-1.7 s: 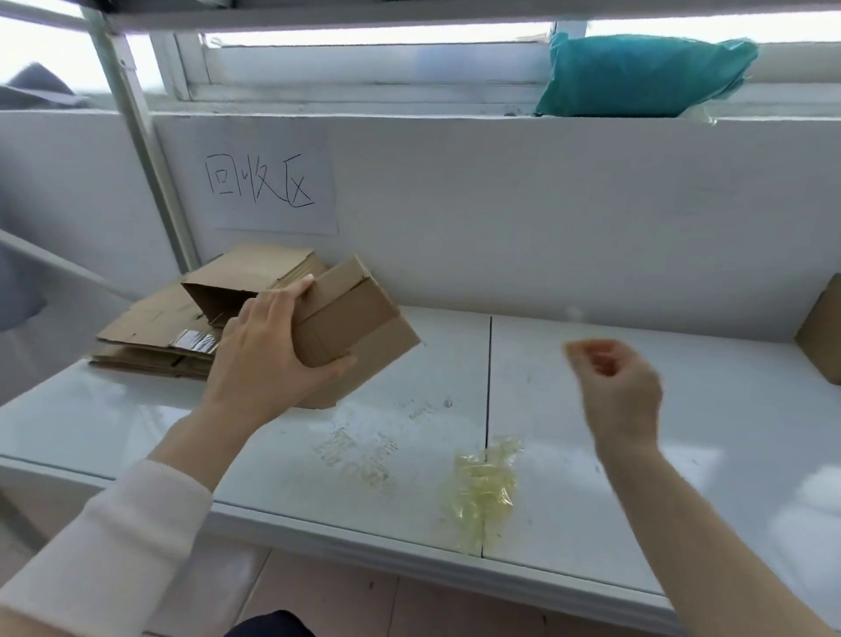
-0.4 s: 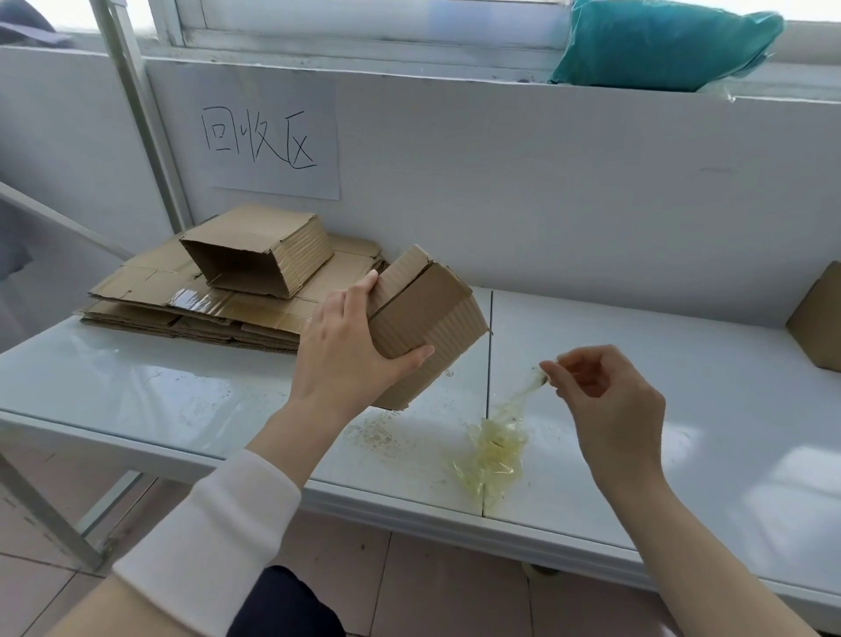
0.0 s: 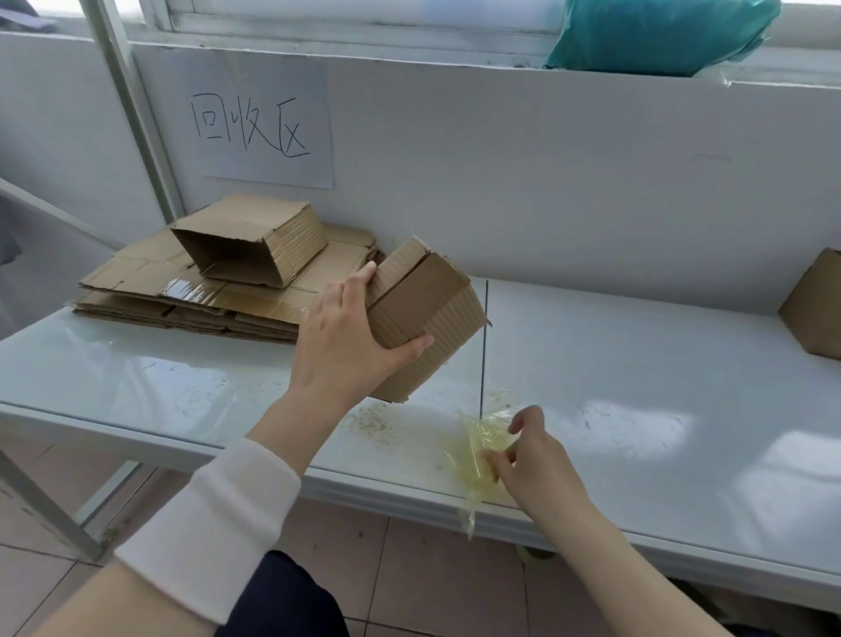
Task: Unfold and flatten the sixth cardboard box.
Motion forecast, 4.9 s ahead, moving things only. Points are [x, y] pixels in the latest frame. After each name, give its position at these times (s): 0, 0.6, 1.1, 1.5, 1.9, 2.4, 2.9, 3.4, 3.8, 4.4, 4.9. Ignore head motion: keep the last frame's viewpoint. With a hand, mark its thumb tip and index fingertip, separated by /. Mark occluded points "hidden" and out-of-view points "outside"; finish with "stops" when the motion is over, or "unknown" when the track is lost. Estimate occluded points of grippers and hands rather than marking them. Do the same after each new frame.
small brown cardboard box: [414, 319] [453, 306] [444, 314] [427, 322] [397, 281] [323, 341] [317, 419] [314, 422] [309, 425] stops
left hand: [429, 337]/[370, 258] [462, 349]/[412, 254] [366, 281]/[374, 227] [420, 252]/[436, 203] [356, 166]/[354, 168] [265, 263]/[249, 252] [286, 373]/[279, 349] [293, 367]/[270, 342] [313, 388]/[272, 350] [310, 402]/[278, 366] [296, 449]/[292, 395]
right hand: [482, 445]/[505, 436] [477, 307]/[499, 290] [515, 311]/[482, 328] [489, 285]/[474, 320] [382, 399]/[399, 332] [398, 322]/[425, 289] [358, 389]/[393, 367] [323, 427]/[351, 379] [322, 432]/[352, 382] [330, 441]/[360, 395] [341, 441]/[365, 398]

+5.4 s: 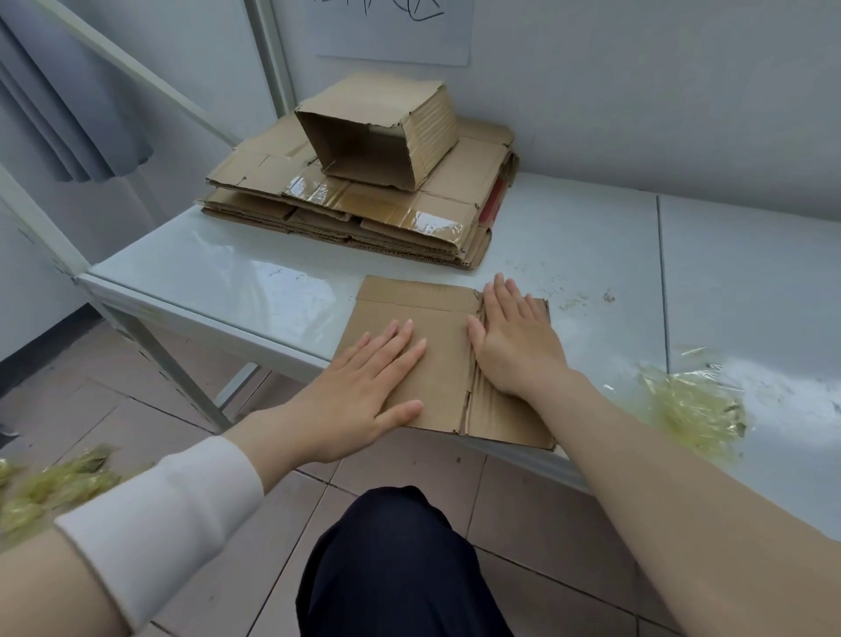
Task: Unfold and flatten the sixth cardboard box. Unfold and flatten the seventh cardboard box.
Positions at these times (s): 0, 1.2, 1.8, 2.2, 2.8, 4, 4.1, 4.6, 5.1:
small brown cardboard box: [443, 361] [323, 98] [350, 96] [365, 136] [369, 139] [668, 170] stops
open-ended cardboard box: [377, 131] hidden [368, 178] hidden hidden [381, 130] stops
left hand: [421, 400]/[429, 328] [278, 148]/[271, 144] [316, 119]/[302, 139] [333, 161]/[329, 156] [364, 180]/[343, 164] outside outside outside outside
right hand: [470, 313]/[489, 278] [439, 160]/[452, 170] [387, 120]/[423, 148] [401, 158]/[440, 154] [397, 172]/[431, 153] outside outside outside outside

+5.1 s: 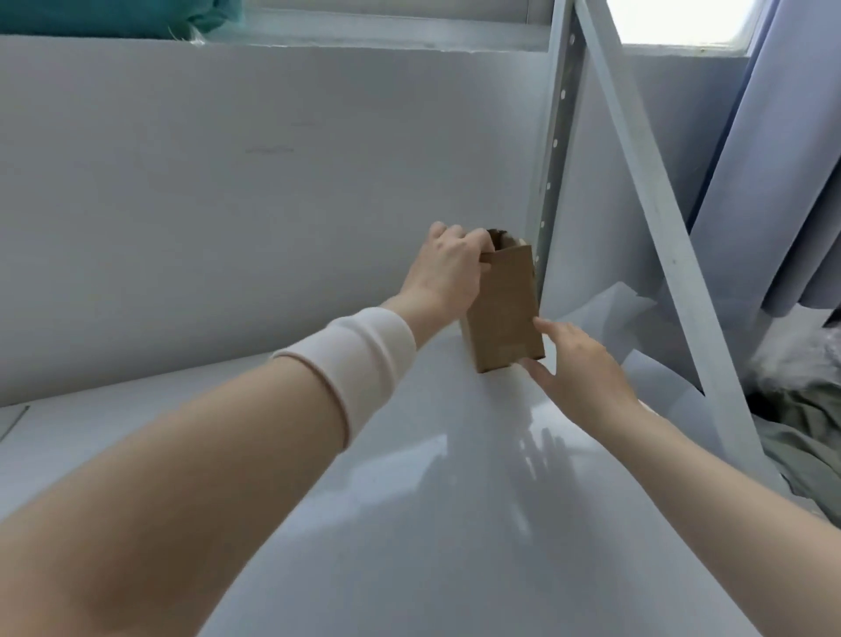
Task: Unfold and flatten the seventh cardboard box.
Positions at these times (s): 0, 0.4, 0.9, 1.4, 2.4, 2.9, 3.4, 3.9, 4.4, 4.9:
narrow brown cardboard box: [502, 302] [313, 311] outside hidden hidden hidden hidden outside hidden hidden
strip of clear yellowish tape: hidden [323, 403] hidden hidden hidden hidden hidden hidden outside outside
left hand: [483, 250]/[485, 241] [187, 190]/[200, 204] unknown
right hand: [522, 351]/[534, 310] [345, 389]/[358, 369] unknown

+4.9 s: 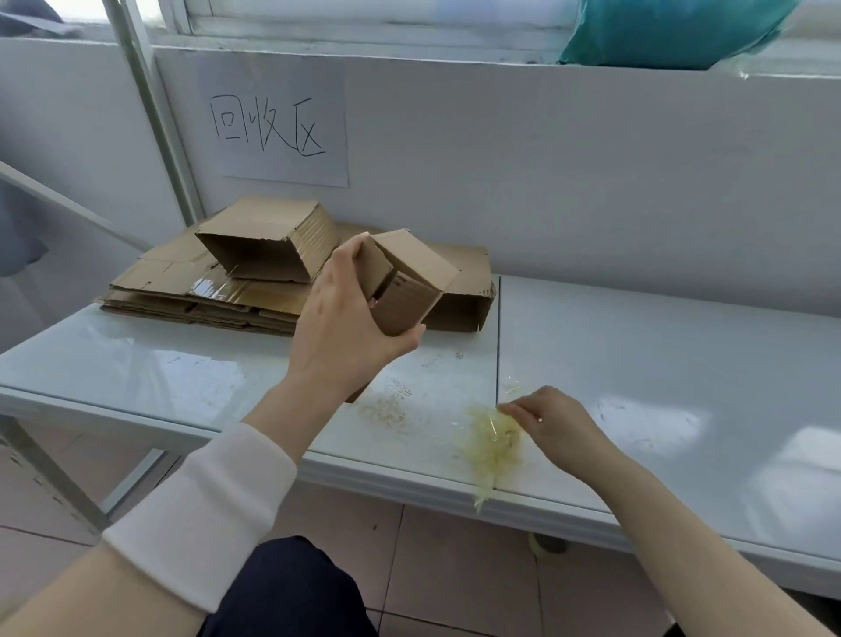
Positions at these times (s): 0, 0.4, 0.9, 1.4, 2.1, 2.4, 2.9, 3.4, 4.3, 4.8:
small brown cardboard box: [463, 286] [463, 286] [463, 286] [463, 286] [463, 286] [463, 286] [463, 286] [466, 277] [469, 267] [357, 275]
narrow brown cardboard box: [392, 299] [405, 312] [412, 320] [449, 319] [416, 296] [408, 295] [366, 293] [373, 298] [307, 309] [317, 290]
strip of clear yellowish tape: [499, 418] [513, 403] [508, 425] hidden hidden hidden hidden hidden hidden hidden
left hand: [424, 324]/[368, 239] [441, 313]/[374, 238] [448, 307]/[374, 238] [465, 270]/[396, 231] [362, 281]/[351, 205] [359, 246]/[360, 201] [275, 168]/[281, 219] [320, 279]/[309, 268] [264, 299]/[266, 296] [279, 243]/[300, 259]
right hand: [505, 403]/[505, 415] [521, 385]/[529, 372] [507, 427]/[520, 406] [441, 365]/[469, 302] [483, 311]/[458, 300] [475, 295]/[460, 253] [429, 354]/[455, 330] [440, 303]/[443, 291] [498, 273]/[508, 275] [410, 282]/[411, 281]

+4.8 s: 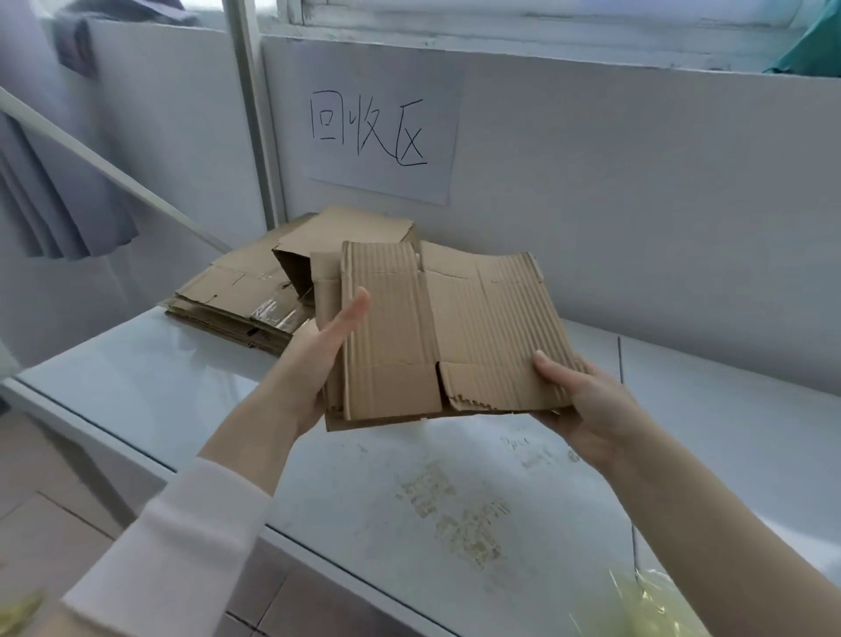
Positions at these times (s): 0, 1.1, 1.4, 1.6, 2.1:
small brown cardboard box: [453, 328] [367, 271] stops
narrow brown cardboard box: [407, 357] [362, 293] stops
left hand: [370, 292]/[390, 309] [328, 250]/[317, 242] [341, 269]/[333, 253] [342, 268]/[335, 252] [343, 276]/[335, 263]
right hand: [531, 357]/[526, 349] [387, 282]/[432, 274] [373, 283]/[420, 273] [360, 293]/[400, 277] [357, 293]/[384, 287]

